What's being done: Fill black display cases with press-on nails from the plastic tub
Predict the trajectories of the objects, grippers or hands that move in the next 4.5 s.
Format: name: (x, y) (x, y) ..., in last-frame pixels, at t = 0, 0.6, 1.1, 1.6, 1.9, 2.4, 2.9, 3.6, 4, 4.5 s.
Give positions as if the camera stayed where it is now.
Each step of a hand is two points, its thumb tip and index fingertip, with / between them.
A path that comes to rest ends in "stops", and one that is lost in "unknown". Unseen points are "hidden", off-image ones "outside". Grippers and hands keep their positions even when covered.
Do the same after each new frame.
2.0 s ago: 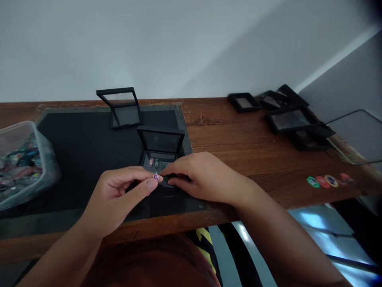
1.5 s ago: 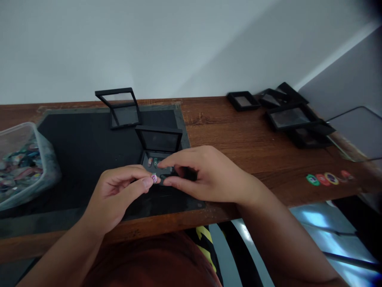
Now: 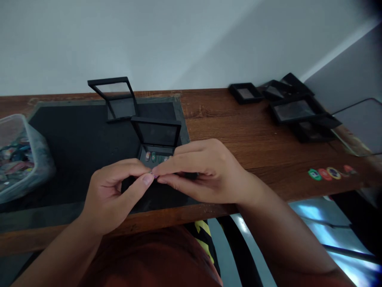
pink and purple patterned press-on nail: (153, 175) (156, 177) (155, 181) (157, 182) (156, 176) (155, 170) (142, 167) (144, 167) stops
left hand: (150, 174)/(156, 184) (149, 178)/(163, 183) (149, 177)/(153, 196) (157, 184)/(160, 192) (156, 180)/(157, 185) (151, 172)/(156, 177) (101, 178)/(108, 173) (121, 188)/(127, 176) (139, 175)/(142, 164) (142, 178)/(146, 168)
right hand: (163, 177)/(153, 176) (164, 179)/(155, 181) (162, 182)/(154, 182) (163, 182)/(155, 182) (164, 177)/(154, 178) (161, 174)/(150, 169) (144, 173)/(142, 166) (168, 166)/(161, 166) (170, 171)/(165, 175) (168, 174)/(163, 176)

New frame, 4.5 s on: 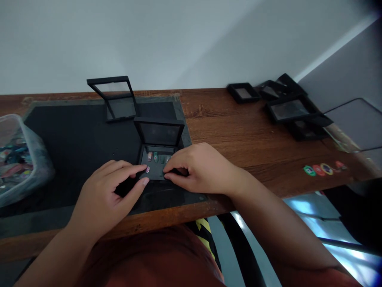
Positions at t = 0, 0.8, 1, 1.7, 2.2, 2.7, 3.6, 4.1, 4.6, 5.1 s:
left hand: (144, 178)/(148, 168) (143, 180)/(148, 169) (145, 180)/(148, 170) (144, 180)/(144, 181) (140, 177)/(141, 172) (143, 178)/(149, 175) (142, 177)/(144, 168) (87, 176)/(88, 160) (17, 164)/(21, 160) outside/(1, 155)
right hand: (170, 174)/(165, 175) (168, 172)/(159, 177) (166, 170)/(156, 177) (164, 174)/(162, 174) (161, 178)/(160, 179) (160, 184)/(155, 183) (159, 178)/(156, 177) (158, 181)/(155, 177) (159, 176)/(155, 174) (159, 173)/(156, 172)

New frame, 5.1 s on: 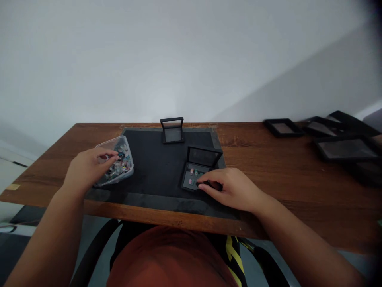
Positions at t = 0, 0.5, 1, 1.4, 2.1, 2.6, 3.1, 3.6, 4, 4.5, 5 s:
blue patterned press-on nail: hidden hidden hidden hidden hidden hidden hidden hidden (196, 170) (194, 170) (196, 181)
dark grey press-on nail: hidden hidden hidden hidden hidden hidden hidden hidden (202, 168) (205, 172) (217, 173)
left hand: (115, 156)/(114, 155) (125, 160)/(127, 158) (119, 156)/(118, 153) (115, 152)/(112, 151) (122, 143)/(118, 141) (189, 162)/(189, 163) (194, 170)/(196, 171) (195, 172)/(196, 172) (194, 171)/(195, 172) (192, 170)/(190, 172) (196, 176)/(200, 180)
right hand: (201, 184)/(197, 183) (202, 181)/(198, 181) (202, 181)/(199, 181) (202, 181)/(199, 181) (198, 180)/(194, 177) (200, 174)/(197, 161) (202, 173)/(198, 170) (204, 171)/(200, 169) (205, 169)/(202, 168) (210, 174)/(205, 171) (222, 173)/(220, 174)

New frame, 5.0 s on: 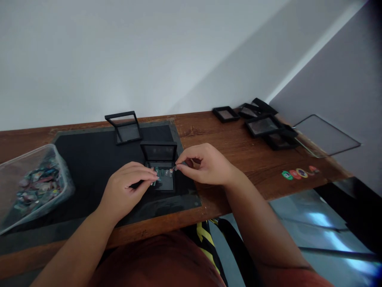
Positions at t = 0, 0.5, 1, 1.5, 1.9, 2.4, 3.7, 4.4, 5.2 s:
blue patterned press-on nail: (155, 183) (162, 183) stops
dark grey press-on nail: (175, 168) (176, 167) (176, 165) (176, 165) (177, 164) (177, 164) (181, 163) (179, 165) (172, 176)
left hand: (155, 177)/(158, 180) (155, 178)/(161, 182) (157, 182)/(161, 177) (165, 193)/(166, 185) (159, 185)/(160, 183) (160, 183)/(160, 177) (161, 197)/(163, 186) (156, 189)/(161, 181) (163, 186)/(163, 185)
right hand: (179, 167)/(178, 168) (180, 166)/(178, 167) (180, 165)/(178, 166) (180, 165)/(178, 165) (181, 164)/(179, 164) (182, 163)/(180, 164) (186, 163)/(185, 164) (183, 165)/(182, 165) (166, 183)/(162, 183)

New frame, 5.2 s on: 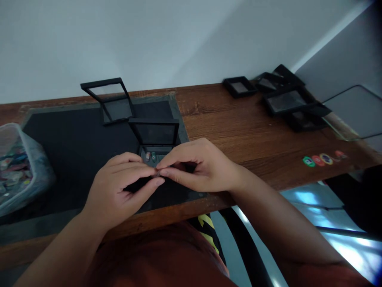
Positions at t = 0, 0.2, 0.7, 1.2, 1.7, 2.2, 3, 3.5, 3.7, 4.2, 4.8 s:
dark grey press-on nail: (170, 163) (168, 167) (162, 178) (165, 181) hidden hidden (163, 171) stops
glossy grey patterned press-on nail: hidden hidden hidden (165, 186) (159, 179) (134, 157) (133, 156) (135, 156) stops
left hand: (160, 176)/(159, 174) (160, 178)/(161, 178) (160, 183)/(163, 185) (162, 189)/(168, 193) (153, 181)/(160, 182) (134, 163)/(134, 163) (133, 161)/(133, 162) (134, 162)/(134, 162) (135, 162)/(136, 162) stops
right hand: (163, 174)/(158, 173) (162, 175)/(158, 175) (166, 178)/(163, 180) (167, 178)/(167, 179) (166, 165)/(163, 165) (171, 172)/(169, 176) (172, 172)/(164, 175) (171, 173)/(164, 174) (170, 174)/(165, 173) (172, 167)/(163, 170) (166, 172)/(165, 173)

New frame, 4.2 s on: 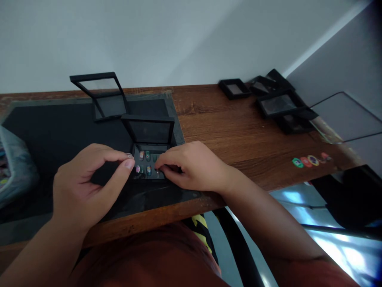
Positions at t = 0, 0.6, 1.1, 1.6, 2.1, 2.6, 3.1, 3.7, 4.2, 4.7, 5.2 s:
glossy grey patterned press-on nail: (130, 155) (129, 156) (129, 156) (131, 156) (141, 159) (147, 167) (147, 169) (149, 177) stops
left hand: (128, 161)/(129, 161) (128, 161)/(130, 161) (128, 162)/(129, 161) (129, 161)/(131, 162) (134, 162)/(140, 161) (138, 167)/(144, 164) (143, 169)/(143, 165) (144, 176)/(145, 183) (136, 174)/(135, 184) (136, 177)/(138, 186) (135, 175)/(143, 182)
right hand: (166, 167)/(156, 169) (160, 172)/(158, 173) (162, 171)/(158, 173) (158, 168)/(156, 166) (153, 163)/(153, 153) (148, 173)/(147, 168) (152, 170)/(151, 169) (156, 171)/(151, 174) (147, 191)/(140, 157) (148, 187)/(141, 167) (151, 183)/(141, 166)

